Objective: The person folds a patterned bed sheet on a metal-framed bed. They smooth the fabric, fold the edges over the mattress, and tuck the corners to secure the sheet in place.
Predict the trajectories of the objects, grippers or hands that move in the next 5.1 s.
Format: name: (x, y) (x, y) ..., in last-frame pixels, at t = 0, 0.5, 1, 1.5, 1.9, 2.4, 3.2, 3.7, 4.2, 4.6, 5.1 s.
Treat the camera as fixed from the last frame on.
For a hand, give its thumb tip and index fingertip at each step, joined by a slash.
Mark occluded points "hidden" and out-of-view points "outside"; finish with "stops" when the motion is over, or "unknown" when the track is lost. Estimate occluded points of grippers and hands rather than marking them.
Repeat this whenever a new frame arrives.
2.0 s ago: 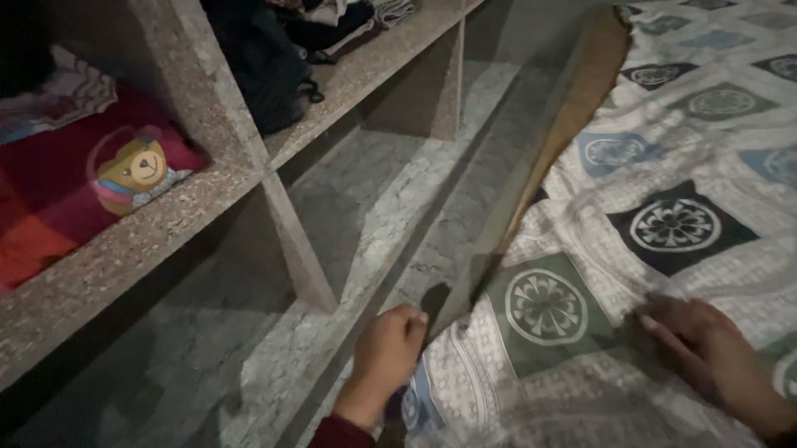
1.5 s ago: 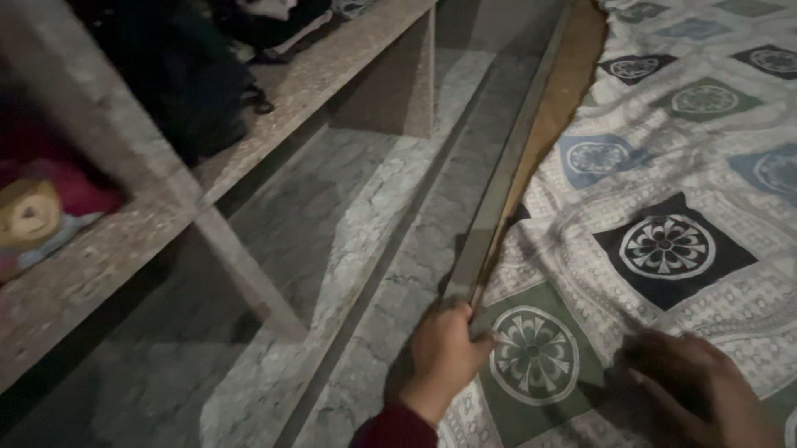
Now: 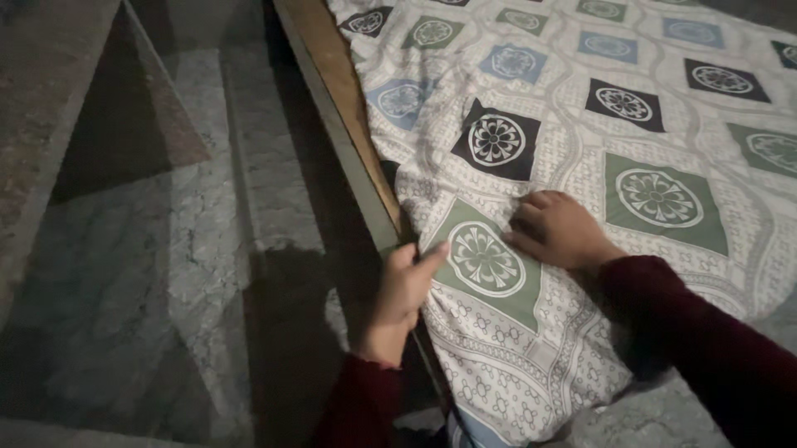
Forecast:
patterned bed sheet: (579, 156) (578, 161) (579, 186) (591, 141) (602, 143) (607, 150) (618, 145) (609, 167) (606, 177) (610, 174) (612, 177)
left hand: (444, 247)/(451, 254) (429, 243)/(428, 262) (424, 239)/(425, 253) (488, 270)/(482, 246) (615, 355)/(595, 312) (548, 295)/(518, 283) (604, 363)/(591, 334) (449, 251)/(443, 253) (423, 245)/(405, 247) (396, 277)/(383, 270) (388, 280)/(380, 275)
right hand: (507, 238)/(517, 225) (498, 232)/(519, 238) (483, 271)/(500, 285) (560, 277)/(556, 260) (574, 282)/(568, 265) (655, 240)/(645, 253) (659, 247)/(654, 256) (478, 415)/(472, 400) (493, 425)/(503, 412) outside outside

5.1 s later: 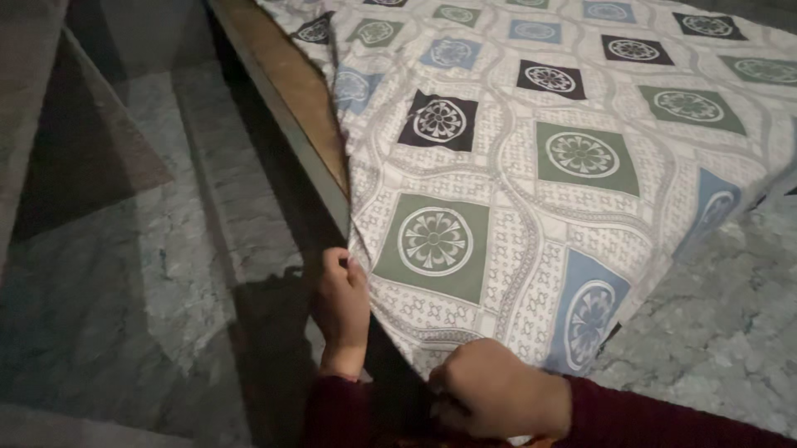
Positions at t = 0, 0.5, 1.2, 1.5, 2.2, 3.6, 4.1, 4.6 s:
patterned bed sheet: (529, 137) (542, 136) (545, 125) (545, 119) (533, 117) (546, 120) (532, 132) (500, 99)
left hand: (354, 257)/(346, 255) (377, 243)/(366, 218) (438, 293)/(425, 249) (469, 253)/(458, 203) (493, 195)/(478, 156) (429, 287)/(404, 248) (342, 233)/(344, 241) (376, 233)/(374, 226)
right hand: (441, 417)/(446, 406) (502, 238)/(503, 229) (456, 309)/(434, 276) (532, 177)/(551, 130) (562, 157)/(589, 129) (585, 212)/(634, 199) (445, 193)/(457, 190) (366, 174)/(374, 192)

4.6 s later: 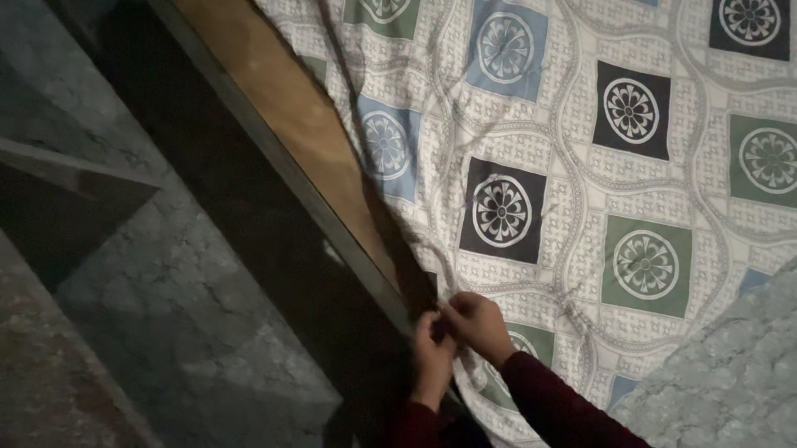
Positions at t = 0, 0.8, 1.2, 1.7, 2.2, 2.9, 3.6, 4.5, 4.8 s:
patterned bed sheet: (579, 174) (575, 184) (555, 185) (548, 192) (545, 194) (539, 189) (553, 189) (531, 180) (526, 170)
left hand: (450, 330)/(445, 319) (412, 230)/(400, 223) (352, 231)/(356, 232) (348, 237)/(345, 240) (341, 241)/(339, 240) (400, 285)/(395, 292) (407, 295)/(405, 290) (377, 299)/(384, 296) (386, 254)/(393, 257)
right hand: (443, 305)/(451, 313) (440, 330)/(449, 323) (443, 340)/(447, 337) (425, 359)/(432, 348) (428, 364)/(433, 362) (415, 333)/(428, 332) (412, 334)/(415, 325) (394, 342)/(397, 326) (407, 352)/(402, 327)

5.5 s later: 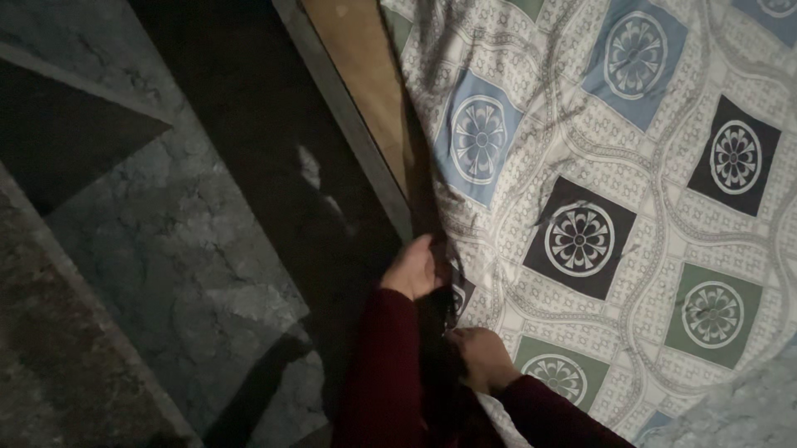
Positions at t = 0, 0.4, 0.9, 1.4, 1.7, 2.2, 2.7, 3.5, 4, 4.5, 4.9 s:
patterned bed sheet: (616, 199) (618, 200) (604, 199) (593, 202) (592, 203) (587, 205) (578, 177) (579, 70) (583, 61) (576, 71) (572, 39)
left hand: (427, 238)/(444, 245) (451, 234)/(462, 236) (392, 201)/(396, 199) (358, 214)/(357, 209) (355, 217)/(355, 212) (369, 217)/(370, 213) (372, 221)/(374, 218) (370, 137)/(377, 146) (395, 94)/(399, 86) (391, 79)/(384, 89) (374, 16)/(392, 34)
right hand: (458, 377)/(448, 333) (460, 378)/(447, 333) (452, 361)/(445, 329) (454, 350)/(449, 334) (451, 352)/(455, 349) (426, 259)/(441, 217) (393, 251)/(436, 182) (398, 258)/(435, 199) (398, 255)/(435, 199) (386, 228)/(432, 179) (377, 207)/(427, 169)

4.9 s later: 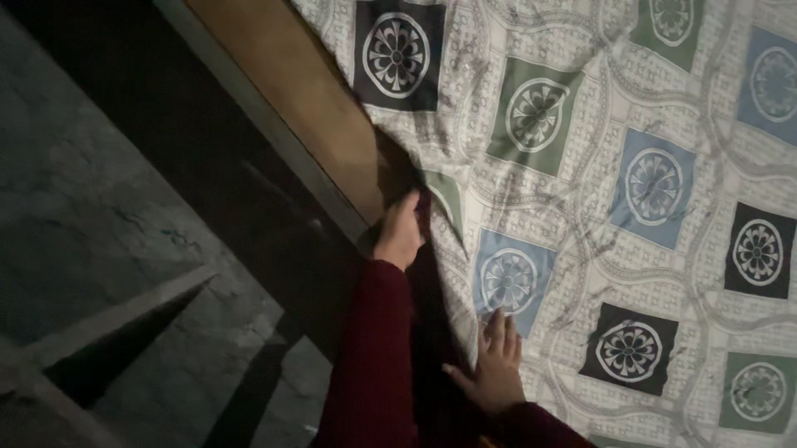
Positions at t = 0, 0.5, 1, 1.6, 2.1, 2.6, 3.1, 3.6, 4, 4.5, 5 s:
patterned bed sheet: (604, 205) (596, 213) (571, 210) (571, 219) (567, 222) (563, 219) (569, 213) (556, 175) (556, 118) (551, 54) (536, 40)
left hand: (411, 192)/(428, 199) (430, 203)/(430, 202) (335, 241)/(339, 240) (357, 235)/(354, 240) (322, 224)/(322, 222) (316, 227)/(315, 225) (319, 234)/(318, 228) (305, 205)/(306, 202) (318, 162)/(324, 162) (352, 135)/(353, 115) (317, 84)/(328, 97)
right hand: (445, 365)/(482, 317) (421, 301)/(461, 266) (426, 315)/(449, 281) (420, 344)/(419, 333) (419, 348)/(415, 338) (445, 364)/(446, 354) (406, 314)/(417, 313) (407, 261)/(416, 206) (411, 254)/(418, 205) (384, 225)/(410, 222) (381, 234)/(409, 224)

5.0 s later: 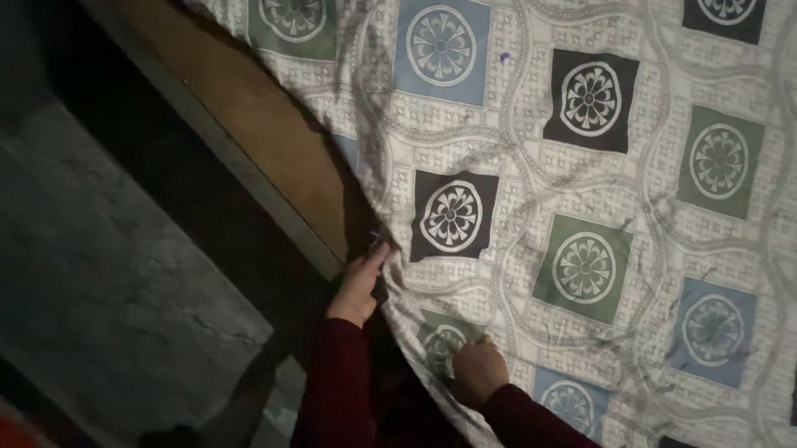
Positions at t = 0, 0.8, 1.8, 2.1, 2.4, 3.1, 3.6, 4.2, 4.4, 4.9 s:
patterned bed sheet: (592, 205) (552, 196) (531, 205) (516, 202) (510, 201) (495, 197) (499, 186) (459, 125) (447, 92) (438, 28)
left hand: (383, 246)/(390, 245) (344, 218)/(347, 220) (332, 198)/(330, 200) (278, 214)/(281, 215) (277, 198)/(275, 194) (259, 215)/(255, 214) (270, 213)/(260, 203) (268, 206)/(275, 195) (250, 170)/(250, 164) (254, 86)/(263, 98)
right hand: (446, 379)/(470, 363) (386, 312)/(391, 303) (377, 341)/(377, 334) (375, 340)/(376, 334) (370, 347)/(375, 344) (357, 343)/(361, 338) (356, 338)/(359, 334) (300, 240)/(308, 229) (300, 206)/(306, 201) (253, 75)/(261, 71)

